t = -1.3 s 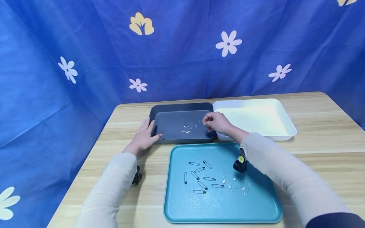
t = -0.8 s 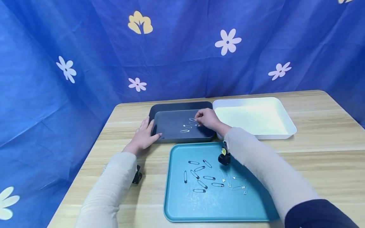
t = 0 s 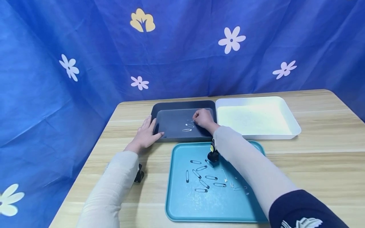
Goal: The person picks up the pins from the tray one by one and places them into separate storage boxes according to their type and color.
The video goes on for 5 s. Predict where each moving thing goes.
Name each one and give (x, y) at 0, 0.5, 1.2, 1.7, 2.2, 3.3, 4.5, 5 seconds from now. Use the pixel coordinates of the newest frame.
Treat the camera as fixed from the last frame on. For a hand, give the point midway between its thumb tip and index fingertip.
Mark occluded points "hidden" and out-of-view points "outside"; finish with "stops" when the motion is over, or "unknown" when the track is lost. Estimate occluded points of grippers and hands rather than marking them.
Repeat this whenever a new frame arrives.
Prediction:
right hand: (185, 120) (183, 121) (186, 118) (190, 122) (201, 132) (220, 159) (235, 177) (233, 173)

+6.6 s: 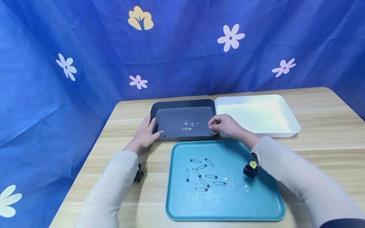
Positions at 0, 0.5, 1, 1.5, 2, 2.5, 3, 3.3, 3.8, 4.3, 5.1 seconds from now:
silver safety pin: (206, 125) (200, 118) (192, 118) (185, 122) stops
right hand: (200, 127) (193, 120) (186, 119) (179, 123) (178, 124) (178, 123) (182, 123) (186, 125) (196, 133) (208, 145) (213, 165)

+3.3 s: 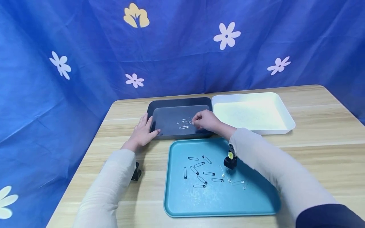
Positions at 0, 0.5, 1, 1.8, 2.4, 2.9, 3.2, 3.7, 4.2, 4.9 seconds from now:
silver safety pin: (221, 172) (221, 172) (221, 172) (221, 172) (222, 172) (220, 172) (218, 171) (215, 163) (208, 150) (199, 125)
right hand: (183, 123) (193, 131) (205, 143) (210, 162) (211, 167) (212, 168) (213, 167) (211, 161) (204, 150) (194, 124)

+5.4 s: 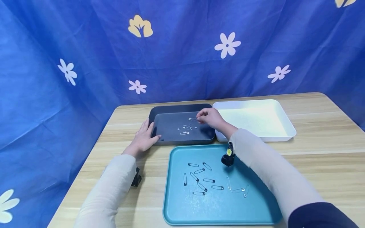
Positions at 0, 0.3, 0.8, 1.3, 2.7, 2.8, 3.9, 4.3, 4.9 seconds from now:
right hand: (188, 119) (185, 119) (184, 120) (184, 121) (193, 130) (196, 134) (215, 171) (218, 178) (221, 180)

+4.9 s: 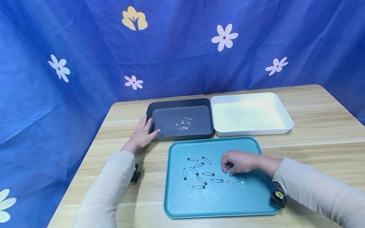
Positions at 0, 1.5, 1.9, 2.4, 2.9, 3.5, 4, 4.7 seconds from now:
silver safety pin: (228, 178) (218, 162) (210, 149) (200, 135) (194, 122) (187, 119) (183, 117) (180, 119)
right hand: (220, 175) (213, 162) (204, 148) (195, 135) (189, 124) (181, 120) (179, 118) (174, 117)

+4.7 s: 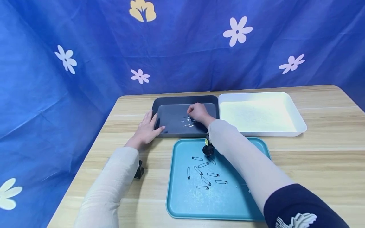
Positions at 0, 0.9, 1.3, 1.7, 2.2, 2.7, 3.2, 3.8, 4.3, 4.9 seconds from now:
right hand: (180, 114) (180, 112) (187, 116) (195, 120) (206, 132) (217, 149) (225, 170) (233, 183) (237, 185) (234, 178)

